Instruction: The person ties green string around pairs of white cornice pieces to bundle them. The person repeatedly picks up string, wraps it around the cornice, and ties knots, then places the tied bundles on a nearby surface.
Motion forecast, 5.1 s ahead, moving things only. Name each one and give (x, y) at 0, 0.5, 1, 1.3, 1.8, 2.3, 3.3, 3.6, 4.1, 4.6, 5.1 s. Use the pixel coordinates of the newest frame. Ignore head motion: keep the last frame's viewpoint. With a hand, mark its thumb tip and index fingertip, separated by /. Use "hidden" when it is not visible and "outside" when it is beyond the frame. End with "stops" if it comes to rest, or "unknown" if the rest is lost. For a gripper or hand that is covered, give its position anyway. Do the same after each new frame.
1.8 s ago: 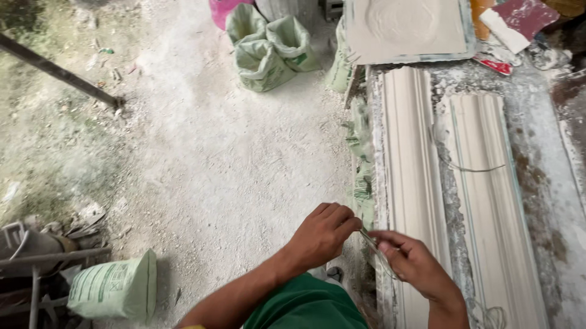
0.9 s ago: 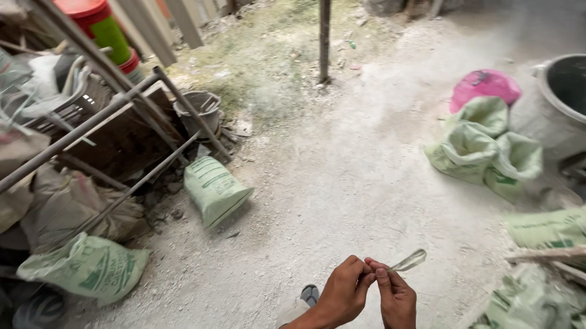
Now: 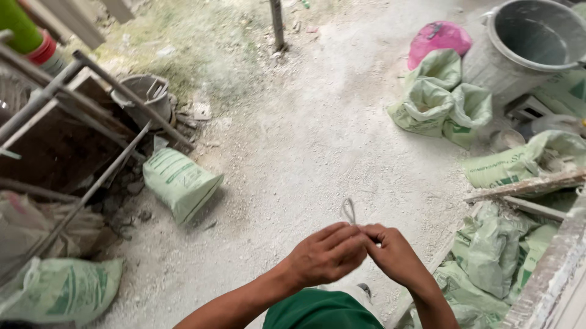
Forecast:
green string loop: (350, 213) (375, 286) (366, 270) (357, 260) (376, 271) (393, 277) (385, 278) (384, 272) (387, 281) outside outside
left hand: (359, 256)/(364, 247) (378, 301)/(389, 300) (369, 269)/(368, 269) (356, 248)/(359, 255) (375, 262)/(374, 269) (388, 279)/(392, 278) (383, 279)/(385, 283) (381, 268)/(386, 275) (383, 279)/(384, 285) outside outside
right hand: (359, 238)/(352, 236) (378, 298)/(379, 303) (369, 270)/(366, 273) (366, 259)/(369, 256) (376, 275)/(383, 273) (391, 281)/(394, 281) (388, 279)/(395, 274) (383, 286)/(388, 271) (388, 288)/(391, 284) outside/(432, 327) outside

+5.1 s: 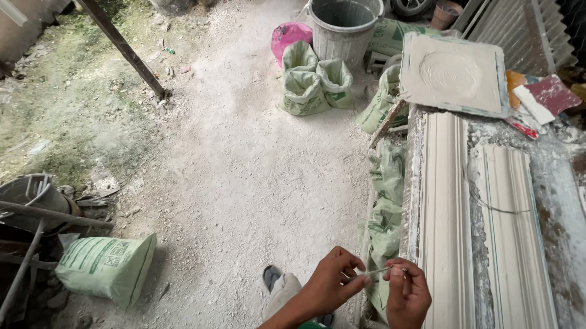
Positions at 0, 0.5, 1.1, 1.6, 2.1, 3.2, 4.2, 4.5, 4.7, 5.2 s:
green string loop: (375, 271) (380, 286) (394, 298) (407, 292) (382, 282) (378, 278) (392, 293) outside outside outside
left hand: (367, 278)/(363, 269) (373, 276)/(373, 284) (390, 305)/(395, 309) (388, 292)/(400, 298) (376, 259)/(381, 259) (377, 252)/(372, 249) (390, 270)/(383, 267) outside outside outside
right hand: (396, 271)/(396, 265) (389, 291)/(379, 287) (414, 302)/(401, 300) (434, 296)/(422, 291) (397, 302)/(396, 307) (389, 302)/(388, 305) (400, 310)/(398, 318) outside outside outside

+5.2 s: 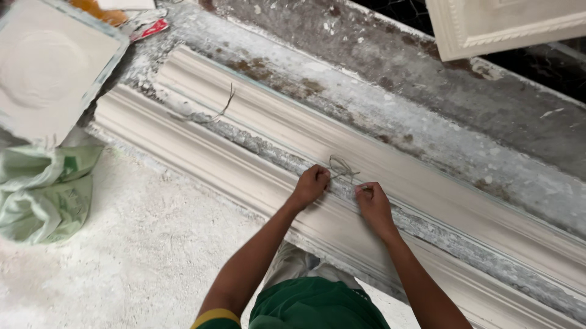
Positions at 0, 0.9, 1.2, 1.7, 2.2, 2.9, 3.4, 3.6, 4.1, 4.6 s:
green string loop: (342, 182) (344, 170) (345, 166) (343, 154) (352, 172) (395, 188) outside hidden outside hidden
bunch of green string loops: (342, 168) (342, 177) (349, 178) (370, 177) (354, 179) (393, 194) outside hidden outside hidden
left hand: (334, 168)/(334, 171) (333, 170)/(332, 168) (343, 160)/(345, 157) (344, 146)/(352, 140) (358, 162)/(363, 160) (406, 165)/(414, 159) outside unknown
right hand: (358, 187)/(359, 184) (339, 172)/(346, 171) (345, 175)/(348, 171) (375, 170)/(369, 172) (366, 165)/(356, 166) (400, 199)/(387, 188) outside outside outside (413, 173)/(403, 170)

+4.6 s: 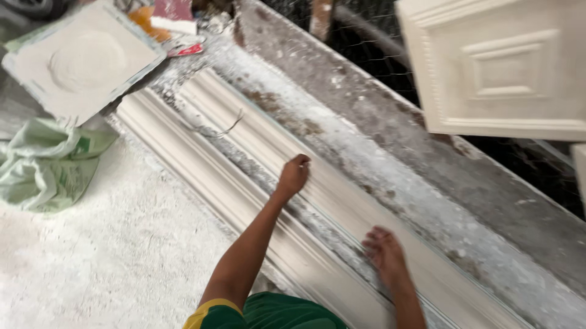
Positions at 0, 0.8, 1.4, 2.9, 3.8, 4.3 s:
long green string strip: (226, 131) (259, 136) (275, 179) (259, 172) (261, 180) (261, 171)
left hand: (312, 156)/(315, 151) (252, 146)/(251, 144) (252, 189)/(253, 181) (246, 172)/(252, 168) (250, 174)/(255, 174) (251, 175)/(255, 167)
right hand: (381, 229)/(373, 223) (291, 209)/(288, 207) (272, 189)/(271, 184) (259, 185)/(260, 182) (267, 185)/(261, 187) (262, 179)/(259, 179)

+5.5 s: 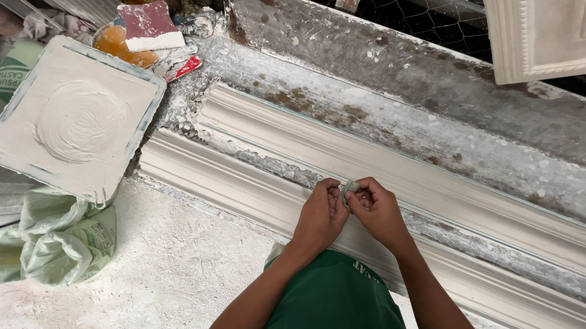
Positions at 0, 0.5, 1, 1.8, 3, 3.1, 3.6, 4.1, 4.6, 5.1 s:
left hand: (343, 200)/(337, 183) (341, 196)/(340, 187) (337, 189)/(336, 187) (341, 191)/(337, 186) (353, 200)/(352, 182) (348, 193)/(348, 180) (346, 188)/(346, 183) (346, 189)/(344, 183) (344, 188)/(341, 182) (343, 185)/(339, 179)
right hand: (348, 196)/(348, 192) (348, 192)/(344, 191) (347, 193)/(344, 190) (343, 191)/(343, 189) (361, 190)/(355, 188) (357, 189)/(354, 187) (353, 190)/(355, 184) (354, 189)/(355, 181) (347, 185)/(348, 184) (348, 185)/(347, 178)

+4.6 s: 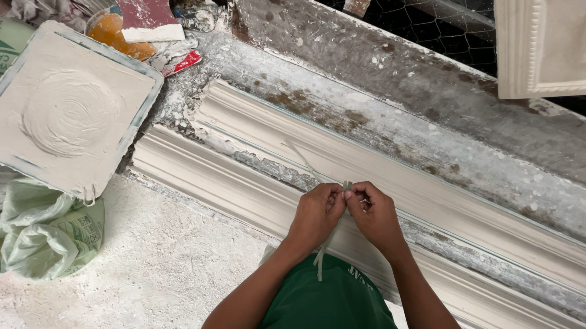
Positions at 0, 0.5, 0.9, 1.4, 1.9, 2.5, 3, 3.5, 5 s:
long green string strip: (346, 190) (345, 192) (349, 193) (350, 202) (343, 198) (439, 199) (353, 199) (346, 195) (251, 192)
thin green string strand: hidden hidden hidden hidden hidden (300, 189) (286, 178) stops
left hand: (344, 197)/(340, 191) (343, 195)/(339, 188) (341, 200)/(345, 195) (346, 202)/(343, 196) (337, 198)/(332, 190) (285, 153)/(283, 147) (336, 192)/(337, 180) (342, 196)/(340, 189) (231, 167)/(233, 163)
right hand: (347, 194)/(347, 193) (348, 194)/(347, 186) (345, 204)/(345, 197) (353, 201)/(353, 195) (346, 205)/(347, 203) (477, 180)/(470, 182) (356, 193)/(355, 191) (348, 199)/(348, 194) (331, 161)/(331, 163)

